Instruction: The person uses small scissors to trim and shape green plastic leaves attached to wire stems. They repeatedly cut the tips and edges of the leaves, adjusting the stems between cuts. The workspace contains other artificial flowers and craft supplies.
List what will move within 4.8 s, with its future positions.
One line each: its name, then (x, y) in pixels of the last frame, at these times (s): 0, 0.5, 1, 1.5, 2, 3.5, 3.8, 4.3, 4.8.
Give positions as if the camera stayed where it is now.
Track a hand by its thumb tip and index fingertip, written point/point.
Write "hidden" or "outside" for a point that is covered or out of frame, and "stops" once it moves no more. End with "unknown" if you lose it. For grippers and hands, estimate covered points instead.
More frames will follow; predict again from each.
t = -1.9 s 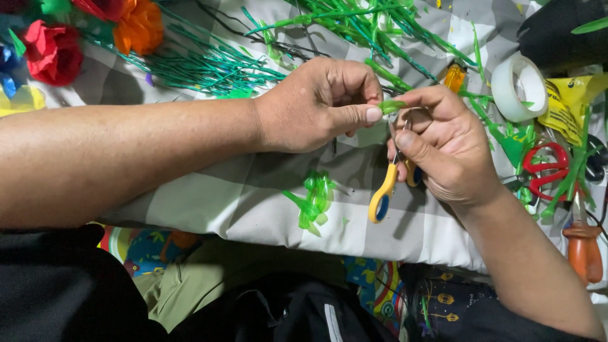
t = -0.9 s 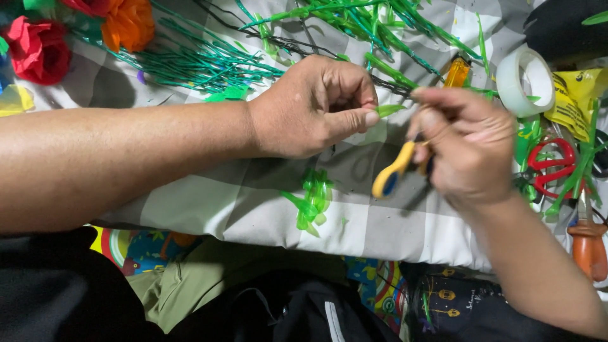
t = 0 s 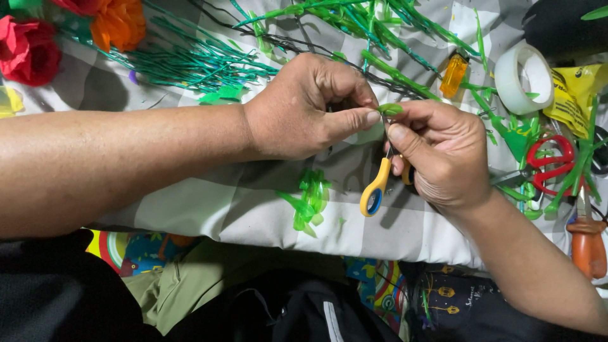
small green plastic leaf: (389, 109) (388, 102) (383, 117) (384, 101) (383, 112) (381, 125) (375, 131) (376, 123) (374, 132)
left hand: (379, 117)/(369, 120) (376, 111)/(365, 118) (375, 118)/(363, 125) (372, 109)/(358, 117) (372, 118)/(359, 124) (358, 129)/(357, 136) (355, 133)/(357, 135) stops
right hand: (389, 130)/(387, 117) (391, 131)/(388, 105) (386, 133)/(385, 113) (399, 124)/(392, 90) (394, 126)/(390, 107) (389, 136)/(380, 117) (382, 141)/(376, 125) (385, 133)/(381, 118) (380, 142)/(376, 126)

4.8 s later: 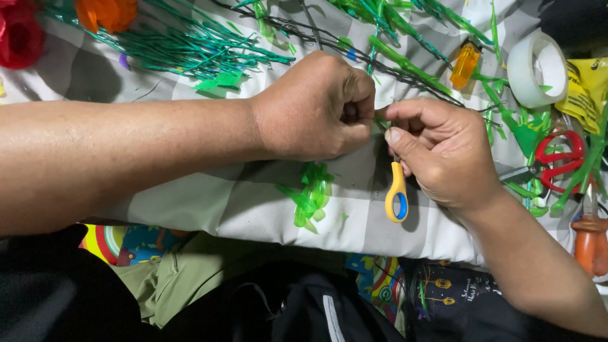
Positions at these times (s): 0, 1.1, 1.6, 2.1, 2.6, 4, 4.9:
small yellow-handled scissors: (397, 160) (402, 149) (458, 155) (446, 166) (448, 164) (449, 161) hidden
small green plastic leaf: (381, 123) (386, 109) (403, 110) (397, 120) (394, 127) (397, 120) (345, 177)
left hand: (358, 125)/(360, 127) (367, 117)/(361, 123) (382, 113)/(365, 127) (377, 127)/(373, 132) (387, 148)/(379, 124) (389, 129)/(387, 125) (355, 78)/(385, 88)
right hand: (387, 133)/(383, 115) (397, 121)/(395, 105) (417, 129)/(417, 94) (409, 122)/(412, 130) (411, 122)/(409, 124) (419, 117)/(415, 124) (371, 185)/(355, 182)

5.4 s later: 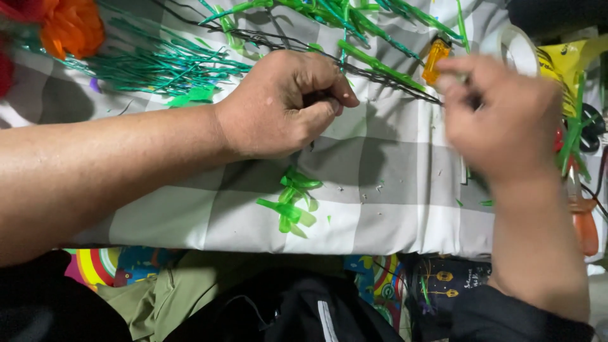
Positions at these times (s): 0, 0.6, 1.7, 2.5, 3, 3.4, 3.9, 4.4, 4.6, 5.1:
small yellow-handled scissors: hidden (449, 127) (453, 129) (409, 137) (409, 137) (409, 137) (409, 137) (404, 129) (414, 134) (441, 145)
long green plastic strip: (381, 66) (380, 69) (372, 108) (394, 96) (366, 97) (363, 77) (339, 72) (342, 73) (341, 71) (354, 102)
left hand: (327, 104)/(345, 109) (328, 107)/(343, 113) (359, 94)/(347, 117) (356, 99)/(364, 86) (352, 84)/(373, 78) (360, 95)/(376, 77) (347, 72)/(342, 89) (346, 74)/(343, 85) (344, 72)/(337, 84) (356, 100)/(347, 117)
right hand: (453, 74)/(438, 68) (421, 89)/(419, 87) (429, 91)/(426, 101) (413, 115)/(446, 33) (413, 88)/(422, 83) (394, 93)/(415, 98) (401, 160)/(426, 158) (409, 146)/(411, 122) (418, 139)/(420, 130) (421, 109)/(438, 62)

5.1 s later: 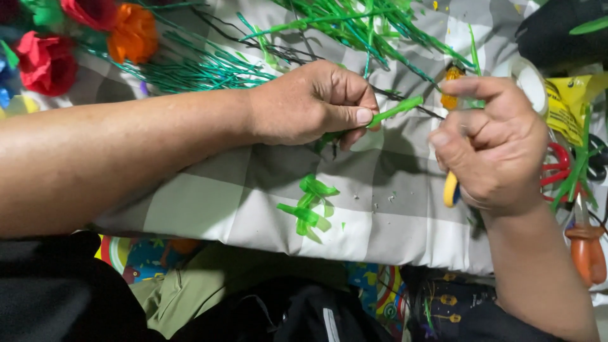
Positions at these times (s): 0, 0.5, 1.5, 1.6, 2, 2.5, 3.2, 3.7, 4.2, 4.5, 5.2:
small yellow-handled scissors: (456, 161) (436, 152) (443, 160) (443, 161) (407, 146) (410, 141) (436, 155) (434, 154) (421, 159) (424, 152) (440, 149)
long green plastic strip: (372, 120) (369, 133) (383, 120) (383, 120) (380, 104) (376, 93) (383, 128) (376, 128) (387, 134) (384, 126) (381, 123)
left hand: (374, 118)/(365, 133) (376, 126)/(371, 143) (380, 121)/(367, 133) (379, 122)/(370, 132) (378, 108)/(369, 121) (373, 95)/(361, 115) (374, 127)/(369, 142) (384, 143)/(386, 139) (379, 136)/(377, 136) (377, 129)/(372, 130) (376, 131)/(382, 118)
right hand: (434, 130)/(451, 88) (395, 139)/(402, 130) (417, 138)/(417, 140) (417, 139)/(414, 141) (404, 135)/(405, 123) (394, 144)/(400, 139) (405, 131)/(413, 117) (412, 126)/(414, 123) (390, 135)/(394, 128) (393, 133)/(392, 123) (407, 127)/(417, 101)

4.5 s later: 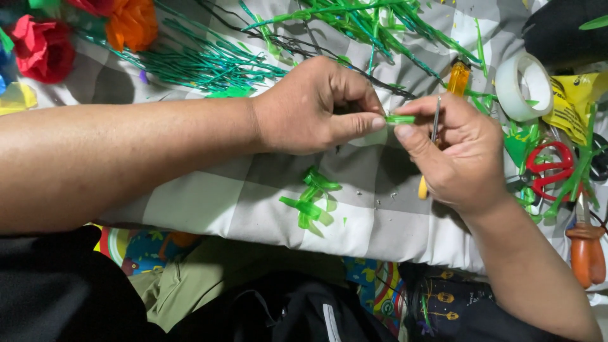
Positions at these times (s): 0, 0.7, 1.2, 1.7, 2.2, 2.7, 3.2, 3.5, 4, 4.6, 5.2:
small yellow-handled scissors: (433, 144) (448, 140) (451, 136) (442, 142) (444, 144) (423, 151) (429, 170) (426, 148) (431, 146) (437, 143) (423, 150)
long green plastic strip: (389, 120) (386, 116) (374, 123) (383, 119) (342, 133) (390, 68) (399, 69) (402, 71) (416, 88) (377, 89) (390, 99)
left hand: (382, 123)/(377, 123) (381, 124)/(388, 112) (379, 118)/(385, 127) (378, 128)/(374, 129) (377, 79)/(390, 113) (384, 137)/(378, 129) (378, 146)/(368, 139) (389, 112)/(376, 122) (389, 145)/(377, 131) (387, 123)/(374, 127) (388, 111)/(373, 112)
right hand: (398, 127)/(398, 117) (412, 121)/(424, 95) (411, 119)/(413, 114) (404, 125)/(416, 109) (405, 119)/(404, 124) (382, 137)/(386, 149) (383, 134)/(388, 133) (400, 128)/(404, 123) (405, 131)/(407, 130) (395, 126)/(392, 116) (426, 137)/(400, 104)

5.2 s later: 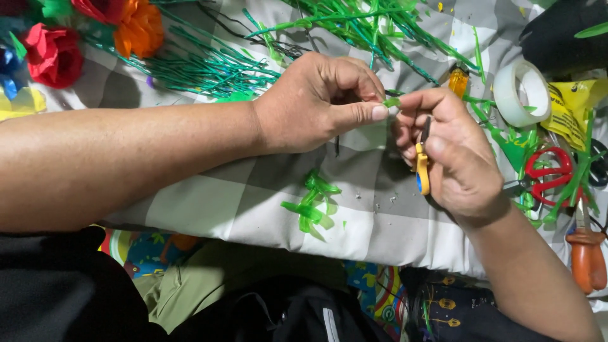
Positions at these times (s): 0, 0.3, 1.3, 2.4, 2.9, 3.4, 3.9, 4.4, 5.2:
small yellow-handled scissors: (422, 152) (406, 151) (402, 168) (397, 163) (398, 166) (392, 165) (397, 169) (419, 163) (433, 183)
long green plastic strip: (389, 103) (386, 92) (390, 123) (385, 116) (389, 119) (383, 119) (384, 116) (387, 124) (386, 72)
left hand: (388, 115)/(373, 115) (380, 100)/(368, 104) (386, 127)/(382, 124) (381, 125)/(374, 127) (387, 126)/(380, 123) (378, 128)/(371, 132) (383, 124)/(369, 126) (378, 130)/(373, 135) (380, 127)/(386, 135)
right hand: (425, 140)/(399, 108) (400, 143)/(399, 134) (406, 152)/(412, 142) (401, 143)/(396, 122) (399, 147)/(394, 112) (392, 146)/(387, 124) (398, 147)/(393, 109) (419, 135)/(414, 136) (406, 131)/(399, 120)

